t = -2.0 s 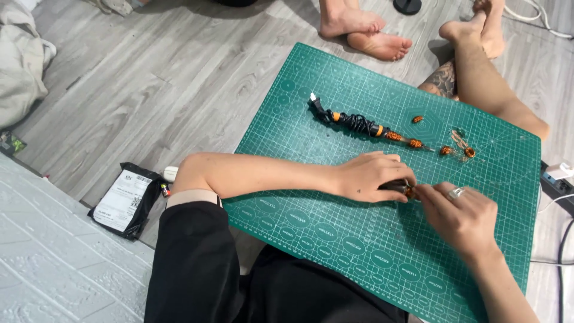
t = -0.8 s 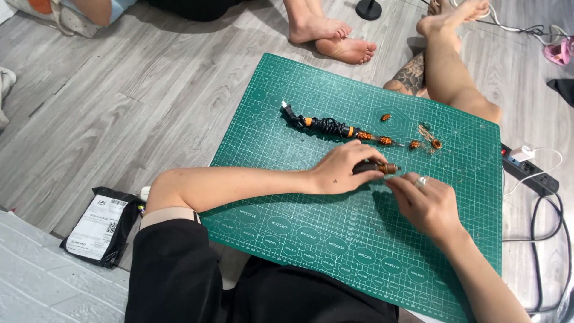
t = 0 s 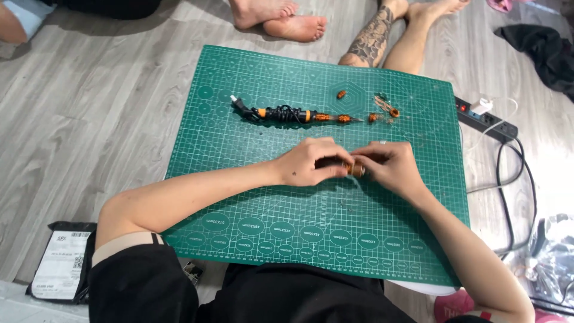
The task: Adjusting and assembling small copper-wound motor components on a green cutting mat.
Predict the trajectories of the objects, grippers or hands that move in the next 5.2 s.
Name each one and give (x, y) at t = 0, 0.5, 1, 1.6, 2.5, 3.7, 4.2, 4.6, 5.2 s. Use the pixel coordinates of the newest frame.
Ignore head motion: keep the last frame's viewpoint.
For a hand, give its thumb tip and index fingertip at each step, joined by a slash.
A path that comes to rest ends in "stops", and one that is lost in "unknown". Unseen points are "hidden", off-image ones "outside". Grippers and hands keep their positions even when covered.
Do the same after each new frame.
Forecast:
brown cylindrical motor with copper windings: (335, 164) (333, 166) (329, 142) (333, 173) (327, 149) (313, 132) (333, 169) (330, 158) (332, 172)
left hand: (346, 171)/(349, 164) (349, 177)/(347, 158) (344, 149)/(343, 135) (343, 193)/(344, 174) (337, 158)/(338, 138) (326, 136)/(325, 127) (346, 185)/(352, 156) (350, 170)/(351, 158) (344, 186)/(354, 149)
right hand: (359, 160)/(353, 158) (358, 157)/(358, 161) (358, 155)/(351, 159) (362, 163)/(353, 158) (355, 162)/(353, 162) (356, 175)/(343, 169) (375, 138)/(359, 137) (370, 157)/(361, 160) (365, 150)/(361, 154)

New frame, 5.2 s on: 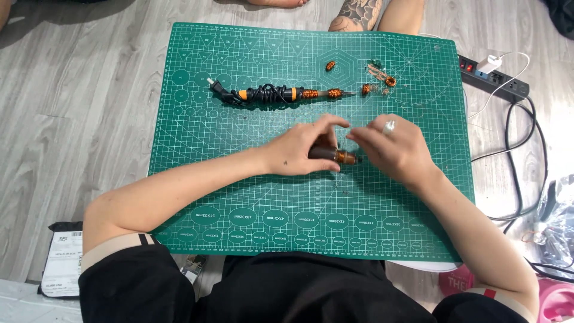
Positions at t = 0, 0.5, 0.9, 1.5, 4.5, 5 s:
brown cylindrical motor with copper windings: (326, 153) (325, 125) (326, 150) (328, 141) (352, 133) (352, 133)
left hand: (339, 168)/(347, 127) (335, 126)/(338, 117) (344, 161)/(346, 147) (345, 148)/(341, 140) (188, 208)/(165, 187) (195, 207)/(166, 185)

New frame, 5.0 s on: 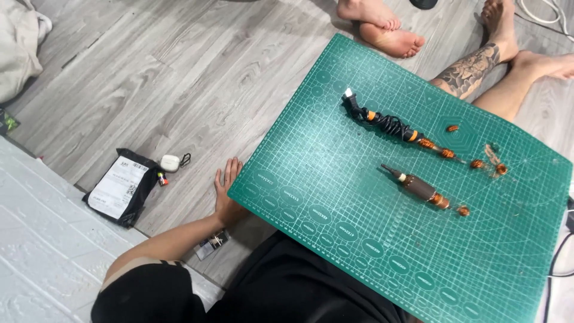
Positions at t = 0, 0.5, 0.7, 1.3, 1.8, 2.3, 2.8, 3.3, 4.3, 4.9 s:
brown cylindrical motor with copper windings: (419, 188) (419, 188) (419, 188) (419, 188) (419, 188) (419, 188) (419, 188) (435, 166) (426, 169) (433, 173)
left hand: (257, 194)/(242, 164) (256, 185)/(252, 160) (256, 182)/(253, 159) (270, 180)/(267, 155) (267, 176)/(259, 157) (214, 96)/(224, 92) (483, 192)/(526, 164) (515, 164)/(513, 153) (499, 182)/(521, 169) (499, 189)/(523, 164)

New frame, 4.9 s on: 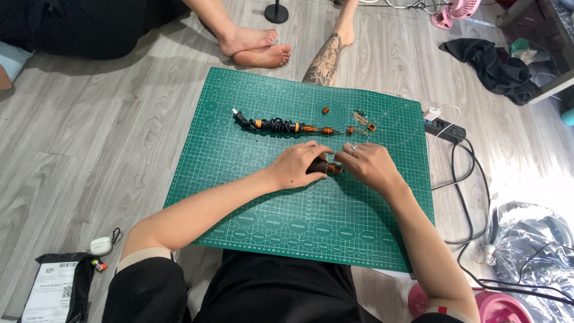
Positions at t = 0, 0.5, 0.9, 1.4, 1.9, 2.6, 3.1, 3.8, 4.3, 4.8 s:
brown cylindrical motor with copper windings: (319, 166) (315, 153) (316, 161) (319, 167) (308, 143) (316, 170) (309, 149) (317, 168) (309, 152) (313, 168)
left hand: (324, 175)/(328, 155) (325, 158)/(323, 147) (328, 166)/(330, 157) (327, 176)/(332, 160) (319, 145)/(315, 137) (327, 181)/(333, 151) (323, 151)/(320, 143) (329, 178)/(333, 156) (321, 153)/(321, 147) (326, 176)/(328, 158)
right hand: (338, 152)/(341, 158) (334, 156)/(331, 158) (343, 161)/(333, 159) (337, 156)/(340, 157) (330, 158)/(327, 160) (337, 154)/(338, 158) (336, 156)/(333, 163) (336, 155)/(339, 162) (330, 162)/(332, 164) (331, 156)/(334, 162)

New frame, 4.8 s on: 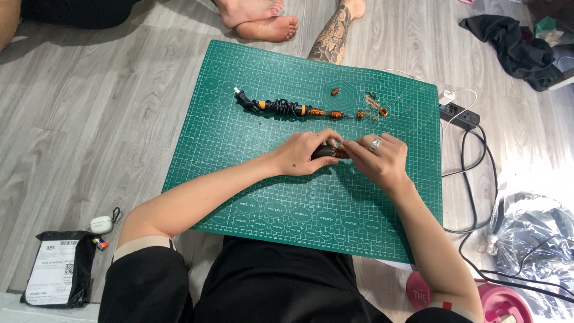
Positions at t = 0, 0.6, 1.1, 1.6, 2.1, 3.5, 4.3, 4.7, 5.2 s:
brown cylindrical motor with copper windings: (324, 152) (318, 134) (322, 154) (315, 134) (320, 150) (315, 134) (312, 127) (308, 121) (325, 163)
left hand: (337, 161)/(340, 141) (329, 134)/(332, 127) (335, 164)/(337, 141) (329, 135)/(327, 127) (335, 156)/(336, 146) (328, 134)/(325, 128) (327, 125)/(325, 121) (318, 117)/(319, 114) (335, 179)/(343, 159)
right hand: (345, 139)/(347, 146) (344, 143)/(338, 145) (347, 134)/(347, 139) (341, 142)/(337, 144) (353, 137)/(342, 142) (341, 142)/(341, 146) (341, 148)/(331, 143) (337, 160)/(324, 161) (358, 134)/(349, 128)

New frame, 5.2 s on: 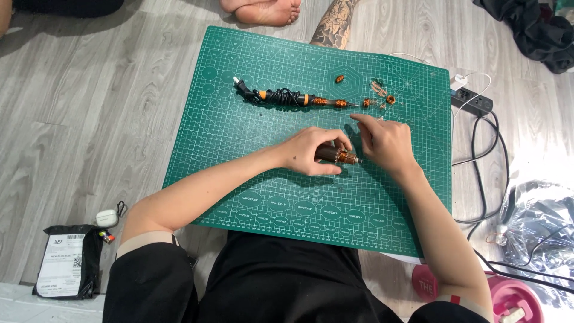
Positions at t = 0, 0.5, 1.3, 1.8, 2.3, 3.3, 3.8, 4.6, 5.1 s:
brown cylindrical motor with copper windings: (329, 153) (333, 160) (330, 137) (331, 144) (322, 125) (319, 131) (320, 131) (321, 132) (320, 127)
small copper coil with wire: hidden hidden hidden hidden (344, 138) (343, 152) (344, 152) (341, 149) (344, 137)
left hand: (339, 170)/(348, 149) (342, 167)/(345, 156) (344, 141)/(348, 134) (346, 152)/(343, 138) (334, 125)/(336, 110) (336, 131)/(338, 121) (338, 132)/(338, 120) (338, 133)/(338, 123) (333, 127)/(333, 119)
right hand: (364, 122)/(354, 116) (364, 117)/(358, 119) (361, 135)/(353, 134) (350, 131)/(352, 137) (341, 137)/(342, 133) (336, 139)/(343, 136) (338, 139)/(338, 135) (336, 141)/(336, 138) (345, 131)/(343, 130)

